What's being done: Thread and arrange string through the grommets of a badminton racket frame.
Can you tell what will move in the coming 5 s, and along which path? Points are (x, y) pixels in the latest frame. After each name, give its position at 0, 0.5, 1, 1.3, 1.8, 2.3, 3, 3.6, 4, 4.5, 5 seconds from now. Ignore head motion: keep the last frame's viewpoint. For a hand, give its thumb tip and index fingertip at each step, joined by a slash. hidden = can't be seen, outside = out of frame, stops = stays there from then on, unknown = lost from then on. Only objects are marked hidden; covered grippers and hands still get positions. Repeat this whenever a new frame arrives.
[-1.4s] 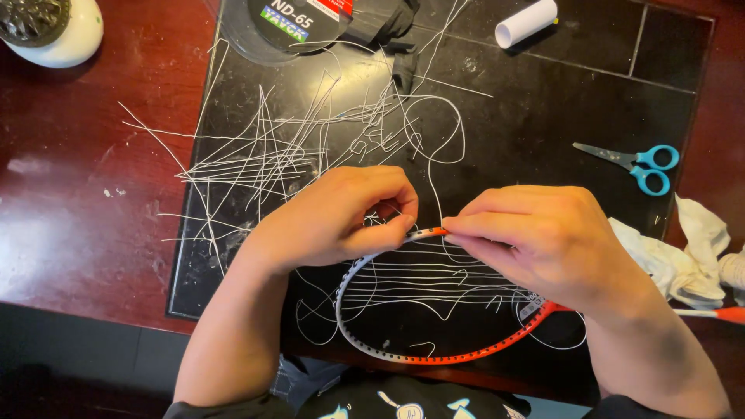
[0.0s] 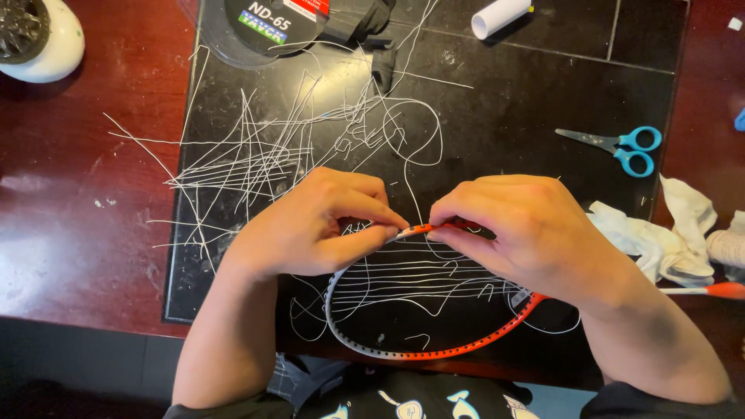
orange and white badminton racket: (448, 291) (449, 292) (448, 289) (450, 284) (449, 282) (453, 283) (459, 270) (456, 261) (458, 260) (455, 263) (469, 266)
long white racket string: (407, 165) (413, 162) (409, 156) (403, 150) (405, 150) (407, 153) (410, 134) (406, 125) (458, 126) (420, 151) (416, 150)
left hand: (385, 234)/(403, 229) (386, 238)/(405, 216) (393, 223)/(389, 216) (393, 215)/(385, 216) (398, 216)/(393, 217) (401, 224)/(402, 217) (399, 219)/(412, 206) (388, 210)/(407, 195) (410, 234)/(413, 228) (470, 241)/(470, 228) (468, 231)/(480, 210)
right hand: (432, 242)/(441, 220) (430, 235)/(433, 221) (430, 235)/(426, 223) (412, 237)/(415, 221) (414, 232)/(417, 225) (415, 234)/(426, 228) (485, 225)/(494, 213) (496, 205)/(486, 181) (494, 212)/(486, 196) (484, 195)/(477, 192) (507, 226)/(481, 175)

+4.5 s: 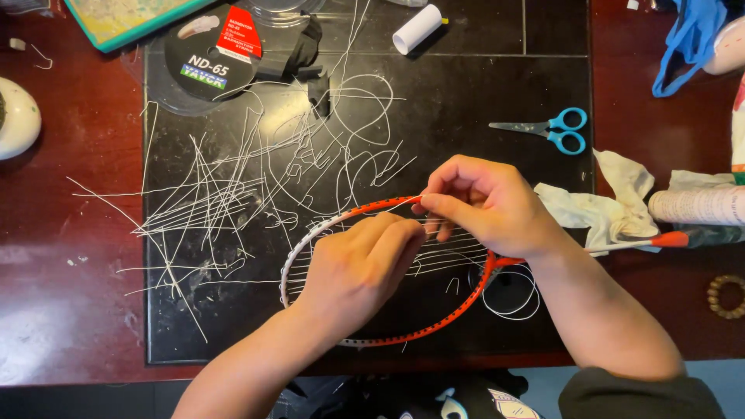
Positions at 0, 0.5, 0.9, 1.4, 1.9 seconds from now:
orange and white badminton racket: (417, 268) (425, 268) (425, 272) (429, 287) (433, 284)
left hand: (418, 244)/(414, 232) (416, 235)/(421, 214) (412, 246)/(426, 217) (434, 245)/(434, 232) (436, 249)/(436, 240)
right hand: (432, 200)/(427, 198) (459, 225)/(426, 182) (449, 224)/(421, 192) (451, 222)/(417, 182) (451, 220)/(421, 188)

